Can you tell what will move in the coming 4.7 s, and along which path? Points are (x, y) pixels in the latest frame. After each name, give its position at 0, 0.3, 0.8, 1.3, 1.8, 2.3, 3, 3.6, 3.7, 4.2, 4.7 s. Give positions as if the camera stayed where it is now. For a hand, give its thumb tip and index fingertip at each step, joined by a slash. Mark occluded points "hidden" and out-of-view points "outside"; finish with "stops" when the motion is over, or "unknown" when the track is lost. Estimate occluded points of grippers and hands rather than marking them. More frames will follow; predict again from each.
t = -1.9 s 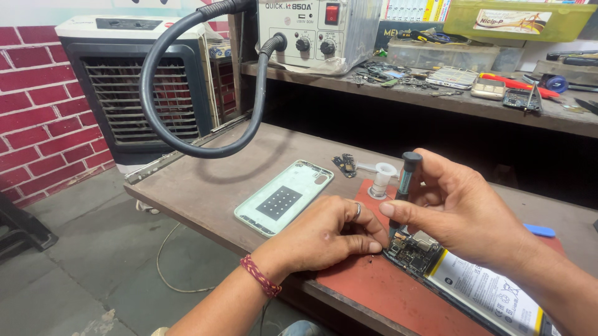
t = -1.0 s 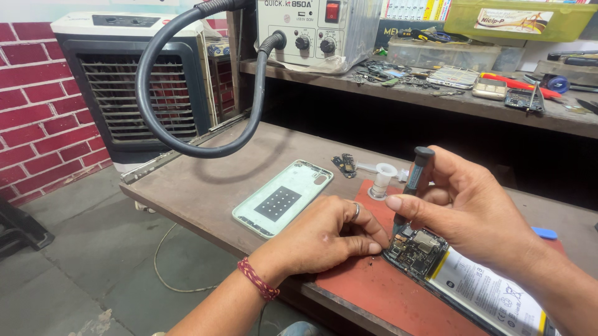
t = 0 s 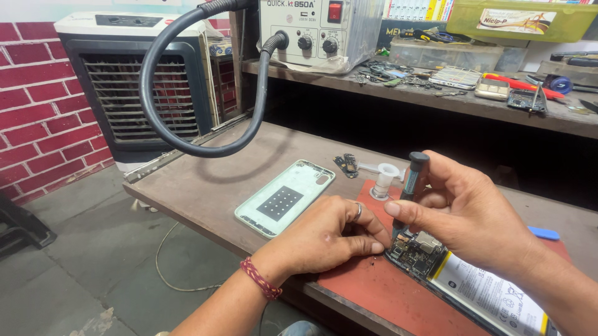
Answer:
left hand: (377, 248)/(386, 244) (378, 246)/(384, 241) (421, 188)/(403, 156) (425, 191)/(425, 164) (423, 194)/(423, 167) (424, 193)/(434, 177) (418, 206)/(415, 189) (422, 206)/(413, 185) (423, 200)/(419, 181) (418, 208)/(412, 182) (419, 199)/(416, 189)
right hand: (392, 208)/(389, 181) (399, 210)/(393, 186) (391, 213)/(390, 188) (404, 220)/(388, 195) (400, 226)/(391, 217) (404, 224)/(386, 213) (404, 226)/(400, 217) (399, 226)/(392, 214) (399, 224)/(390, 211) (406, 223)/(394, 209) (402, 221)/(389, 216)

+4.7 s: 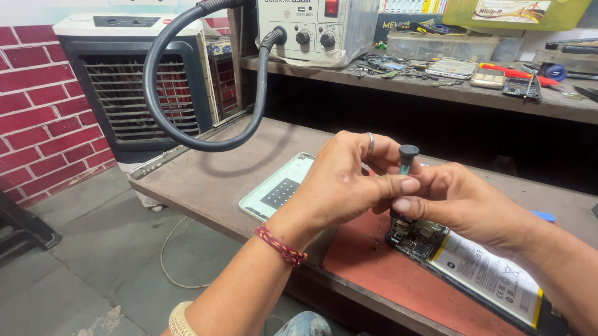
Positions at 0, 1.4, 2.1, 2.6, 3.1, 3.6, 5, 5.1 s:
left hand: (415, 183)/(412, 174) (407, 189)/(402, 174) (409, 196)/(403, 180) (412, 186)/(418, 179) (410, 185)/(400, 177) (407, 187)/(399, 174) (410, 190)/(407, 185) (410, 188)/(411, 184)

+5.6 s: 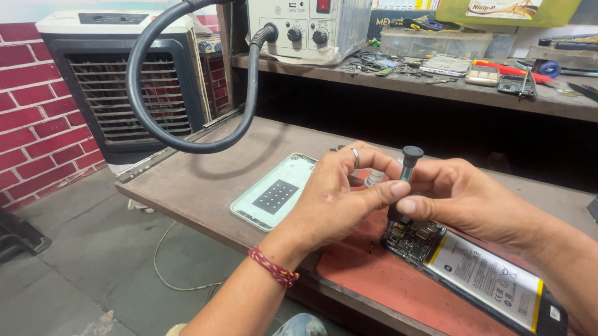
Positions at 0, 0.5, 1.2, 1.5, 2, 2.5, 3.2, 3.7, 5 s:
black and teal precision screwdriver: (403, 183) (399, 186) (397, 182) (399, 186) (406, 184) (406, 187) (408, 182) (416, 181) (397, 182)
left hand: (406, 189)/(399, 180) (404, 190)/(389, 183) (398, 187)/(401, 177) (402, 193)/(406, 187) (403, 197)/(400, 184) (405, 193)/(409, 190) (377, 224)/(392, 199) (385, 208)/(394, 207) (417, 180)/(396, 161)
right hand: (396, 208)/(400, 200) (392, 212)/(378, 196) (393, 206)/(383, 197) (401, 213)/(386, 210) (400, 213)/(381, 193) (398, 213)/(390, 205) (395, 205)/(383, 189) (396, 201)/(398, 200) (384, 213)/(377, 204)

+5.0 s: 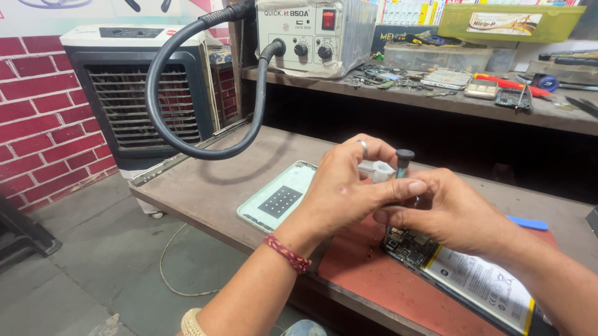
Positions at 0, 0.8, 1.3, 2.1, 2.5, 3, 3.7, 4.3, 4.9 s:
black and teal precision screwdriver: (397, 188) (395, 186) (397, 190) (393, 186) (392, 189) (422, 164) (549, 196) (572, 201) (530, 185)
left hand: (416, 186)/(396, 167) (407, 196)/(387, 177) (402, 196)/(388, 183) (404, 187)/(384, 179) (396, 190)/(400, 190) (401, 187)/(411, 169) (469, 233)/(483, 234) (497, 235)/(504, 231) (482, 221)/(498, 226)
right hand: (385, 217)/(379, 209) (390, 206)/(389, 206) (399, 214)/(382, 204) (391, 210)/(381, 200) (392, 210)/(404, 206) (425, 181)/(413, 176) (544, 213)/(540, 206) (562, 215)/(562, 206) (517, 197)/(527, 196)

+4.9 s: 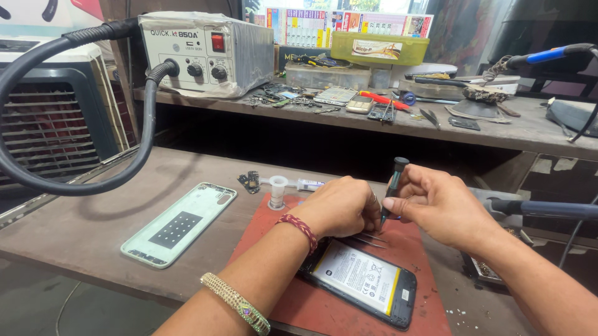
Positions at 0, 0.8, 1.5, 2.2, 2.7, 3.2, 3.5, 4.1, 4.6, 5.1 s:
right hand: (383, 201)/(391, 200) (386, 202)/(393, 199) (387, 199)/(395, 196) (389, 200)/(394, 193) (395, 197)/(399, 191) (391, 201)/(395, 196) (391, 202)/(396, 197) (390, 200)/(392, 196) (389, 200)/(392, 194) (394, 198)/(395, 190)

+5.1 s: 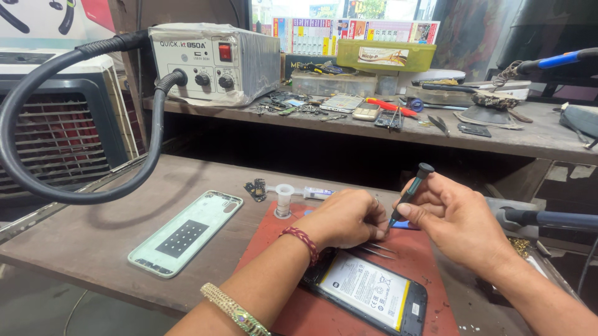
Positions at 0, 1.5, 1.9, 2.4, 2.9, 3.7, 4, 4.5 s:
black and teal precision screwdriver: (408, 194) (405, 200) (405, 201) (407, 200) (406, 201) (409, 196) (421, 192) (448, 197)
left hand: (380, 237)/(378, 234) (370, 239)/(374, 232) (379, 237)/(378, 231) (379, 238)/(377, 231) (377, 239)/(378, 232) (378, 240)/(380, 237) (396, 246)/(396, 241) (414, 260)/(412, 258)
right hand: (403, 208)/(404, 200) (397, 210)/(401, 204) (398, 211)/(402, 206) (399, 210)/(402, 205) (402, 213)/(402, 203) (403, 211)/(406, 202) (413, 205)/(420, 204) (440, 208)/(439, 198)

